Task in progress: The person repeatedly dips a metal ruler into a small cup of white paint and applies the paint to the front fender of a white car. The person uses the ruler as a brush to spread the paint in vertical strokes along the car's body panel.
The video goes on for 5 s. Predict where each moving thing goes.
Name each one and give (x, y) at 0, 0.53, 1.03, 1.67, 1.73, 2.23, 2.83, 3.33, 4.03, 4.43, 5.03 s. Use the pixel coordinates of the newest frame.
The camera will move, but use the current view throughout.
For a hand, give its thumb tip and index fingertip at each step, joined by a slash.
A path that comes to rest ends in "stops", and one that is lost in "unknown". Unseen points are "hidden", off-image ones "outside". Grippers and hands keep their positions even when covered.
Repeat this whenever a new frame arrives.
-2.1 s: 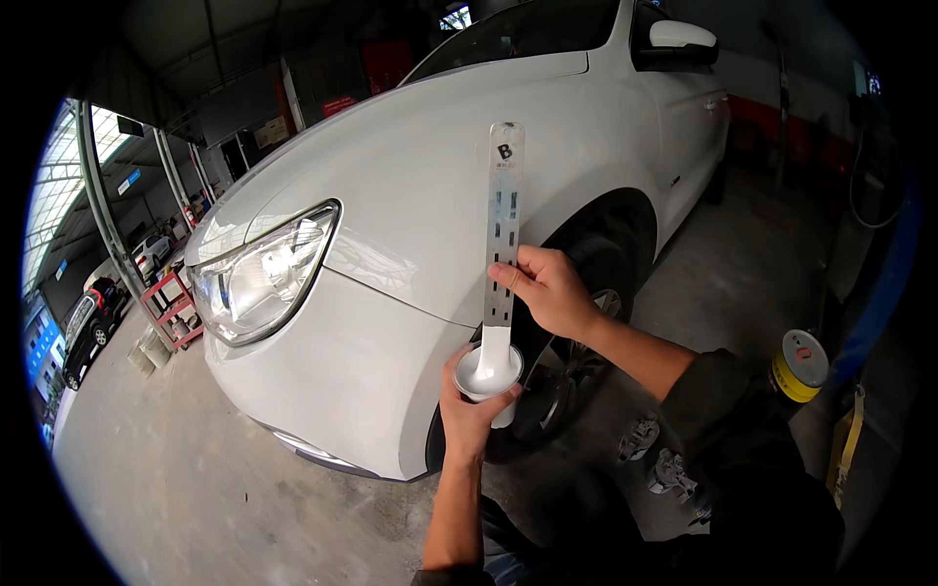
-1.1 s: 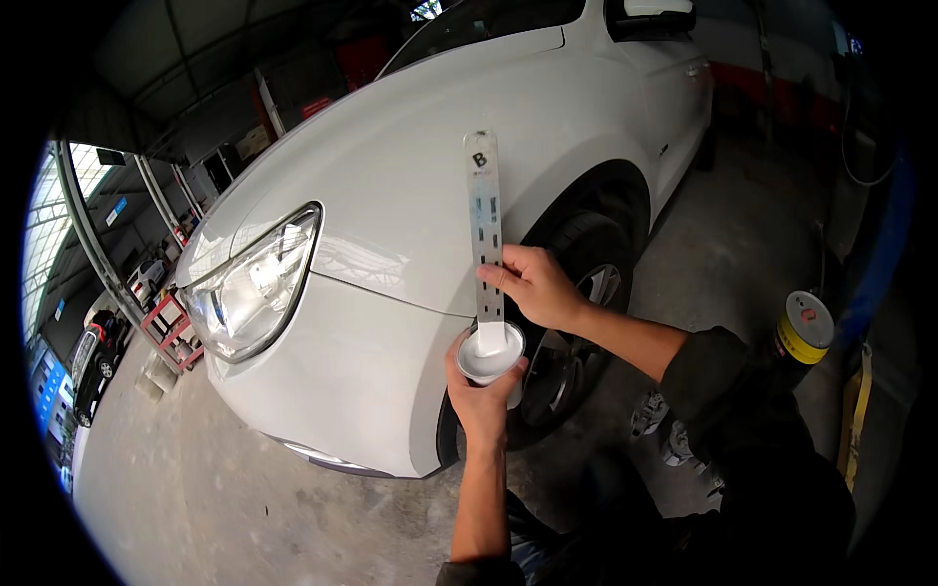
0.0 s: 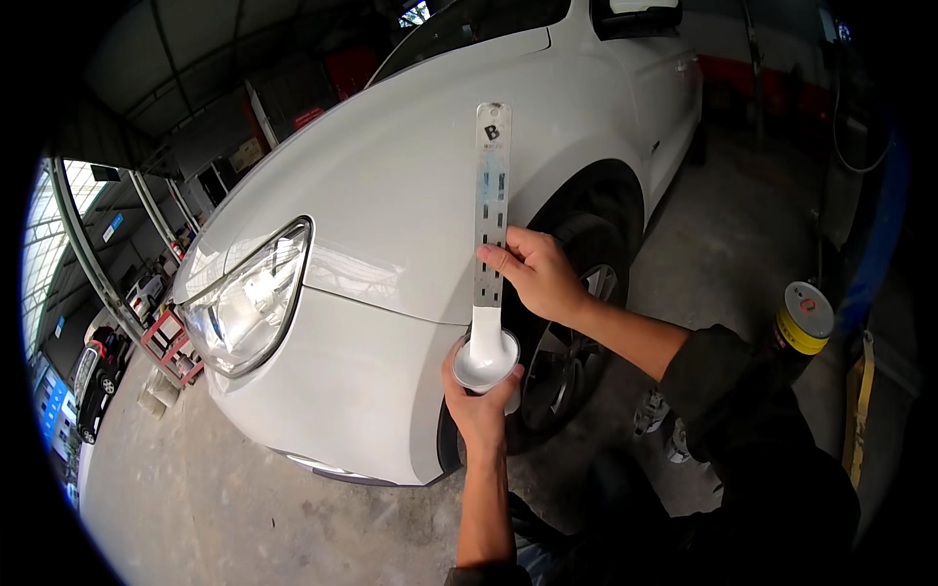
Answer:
slotted metal ruler: (491, 231) (482, 227) (472, 221) (466, 236) (457, 260) (509, 261) (544, 324) (555, 327) (571, 329) (564, 320) (581, 334)
small cup of white paint: (487, 363) (485, 363) (478, 365) (480, 368) (480, 368) (513, 388) (566, 448) (538, 426) (550, 425) (554, 428) (565, 417)
left hand: (518, 372)/(467, 343) (518, 368)/(467, 342) (508, 372)/(465, 349) (510, 375)/(466, 344) (513, 375)/(467, 343) (548, 397)/(498, 363) (568, 494)/(568, 408) (570, 445)/(526, 400) (583, 437)/(529, 405) (586, 441)/(532, 407) (597, 435)/(541, 396)
right hand: (478, 258)/(500, 273) (473, 198)/(486, 225) (466, 192)/(471, 216) (458, 229)/(465, 249) (458, 281)/(471, 290) (506, 302)/(529, 307) (559, 423)/(549, 423) (558, 379)/(563, 373) (558, 375)/(543, 355) (556, 359)/(562, 358) (572, 337)/(568, 327)

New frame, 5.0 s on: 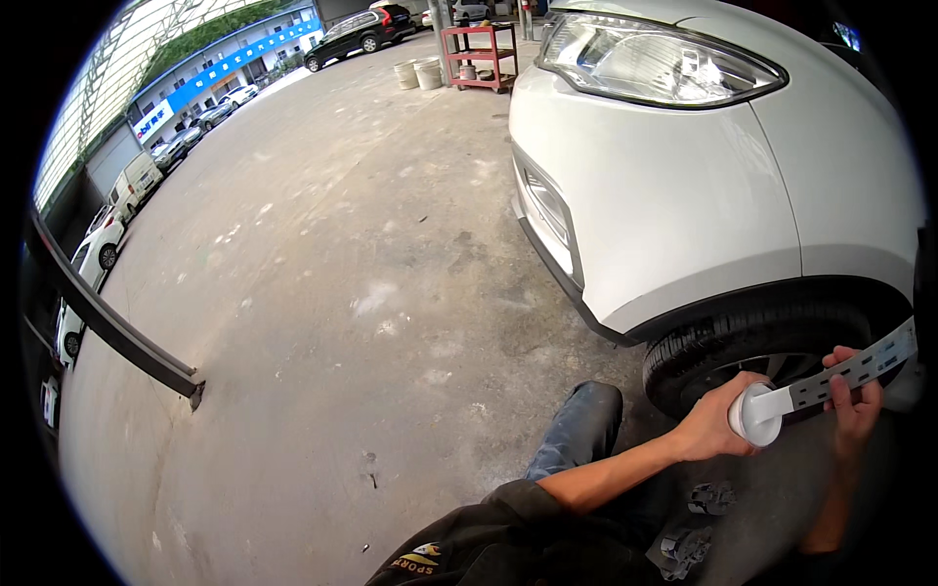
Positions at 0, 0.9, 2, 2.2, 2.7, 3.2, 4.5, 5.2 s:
slotted metal ruler: (835, 381) (863, 330) (822, 320) (835, 335) (873, 329) (839, 320) (867, 244) (855, 243)
small cup of white paint: (756, 415) (746, 407) (740, 418) (741, 402) (747, 394) (756, 384) (778, 318) (779, 305)
left hand: (751, 454)/(764, 381) (743, 449)/(756, 373) (722, 464)/(757, 397) (737, 443)/(756, 374) (759, 429)/(749, 360) (762, 422)/(760, 346) (787, 356)/(779, 287) (787, 344)/(776, 274)
right hand: (832, 374)/(835, 365) (828, 354)/(826, 358) (795, 372)/(795, 372) (806, 374)/(809, 373) (835, 351)/(836, 352) (819, 342)/(819, 342) (849, 248)/(847, 265) (842, 247)/(839, 270)

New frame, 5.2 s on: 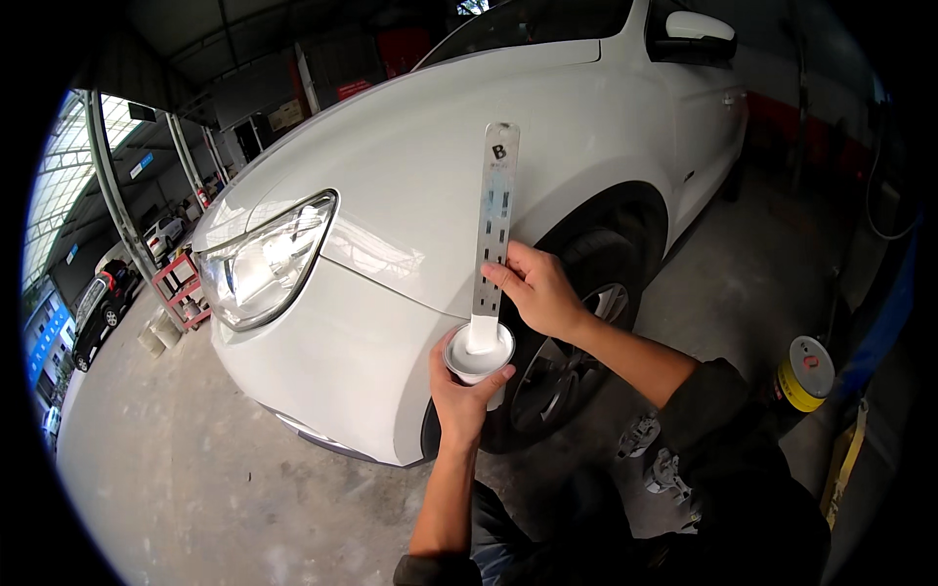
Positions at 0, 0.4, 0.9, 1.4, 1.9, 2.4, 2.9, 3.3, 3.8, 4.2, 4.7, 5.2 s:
slotted metal ruler: (492, 246) (483, 263) (491, 234) (483, 237) (475, 262) (494, 237) (488, 235) (499, 225) (487, 227) (480, 226) (481, 220) (483, 218)
left hand: (511, 370)/(459, 332) (514, 367)/(459, 333) (513, 367)/(459, 333) (511, 368)/(457, 334) (515, 367)/(461, 333) (516, 368)/(461, 334) (513, 370)/(457, 336) (514, 370)/(458, 338) (508, 375)/(452, 349) (501, 373)/(446, 347) (503, 369)/(449, 340) (492, 367)/(440, 339)
right hand: (480, 268)/(498, 280) (479, 277)/(488, 282) (486, 260)/(508, 271) (483, 258)/(506, 270) (479, 278)/(498, 286) (488, 266)/(508, 276) (486, 259)/(502, 266) (492, 227)/(506, 245) (485, 201)/(492, 222) (483, 194)/(485, 216) (487, 191)/(495, 215) (481, 194)/(494, 218)

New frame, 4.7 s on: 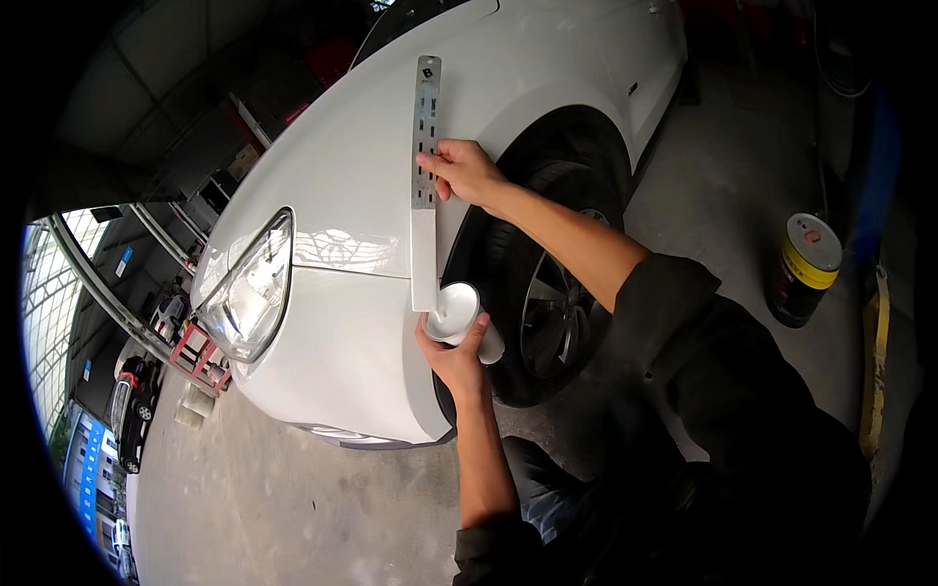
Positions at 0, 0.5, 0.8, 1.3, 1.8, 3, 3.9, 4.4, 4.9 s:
slotted metal ruler: (424, 185) (425, 182) (422, 189) (423, 227) (426, 205) (418, 196) stops
right hand: (420, 157)/(436, 176) (416, 162)/(436, 179) (410, 176)/(432, 189) (426, 245)/(448, 245) (418, 207)/(437, 213) (412, 152)/(428, 173) stops

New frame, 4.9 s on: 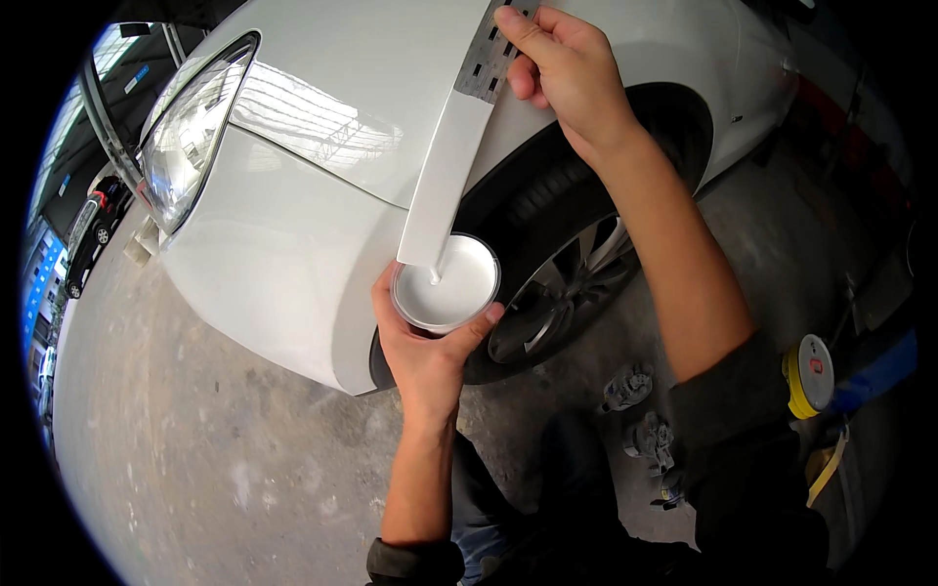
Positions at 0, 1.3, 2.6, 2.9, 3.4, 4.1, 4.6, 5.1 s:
slotted metal ruler: (478, 85) (479, 76) (505, 62) stops
right hand: (498, 14)/(502, 48) (474, 57)/(489, 91) (520, 11)/(513, 45) (520, 10)/(513, 44) (522, 9)/(512, 42) (520, 6)/(508, 33) (520, 8)/(514, 42) (522, 8)/(515, 41)

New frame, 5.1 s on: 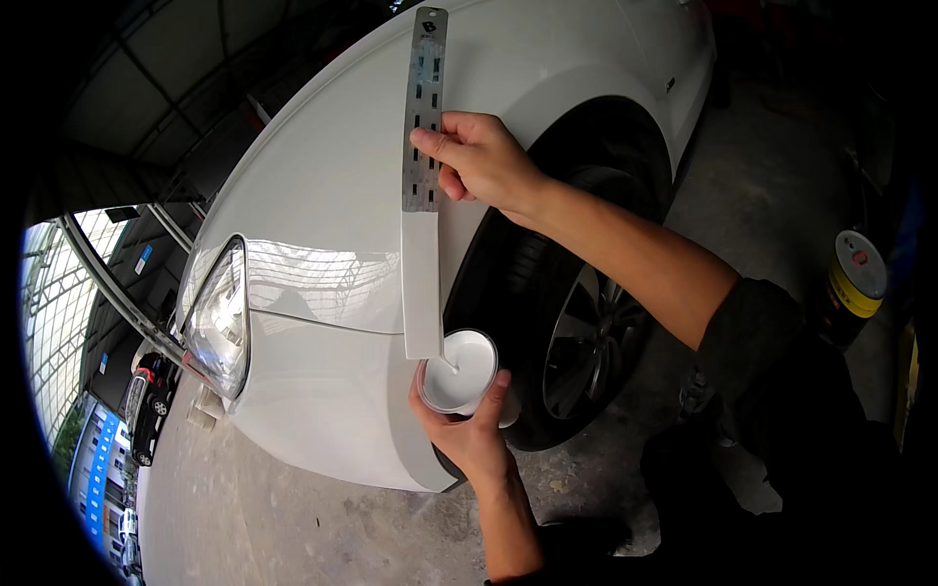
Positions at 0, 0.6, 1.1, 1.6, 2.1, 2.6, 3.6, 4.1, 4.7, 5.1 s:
slotted metal ruler: (421, 185) (423, 183) (442, 193) (520, 299) (577, 293) (491, 334) (564, 263) (558, 228) (521, 239) (503, 276)
small cup of white paint: (459, 372) (460, 373) (477, 377) (558, 386) (593, 435) (588, 443) (552, 394) (557, 378) (533, 375) (544, 380)
left hand: (503, 373)/(427, 360) (503, 373)/(429, 361) (521, 384)/(446, 363) (592, 411)/(537, 355) (597, 488)/(604, 388) (586, 505)/(597, 413) (590, 425)/(542, 359) (596, 400)/(537, 349) (575, 394)/(512, 351) (582, 401)/(522, 354)
right hand: (413, 135)/(425, 163) (414, 133)/(429, 163) (424, 164)/(434, 187) (530, 354)/(543, 345) (579, 430)/(554, 425) (532, 442)/(525, 417) (546, 353)/(562, 339) (537, 298)/(557, 291) (513, 290)/(529, 293) (505, 333)/(519, 320)

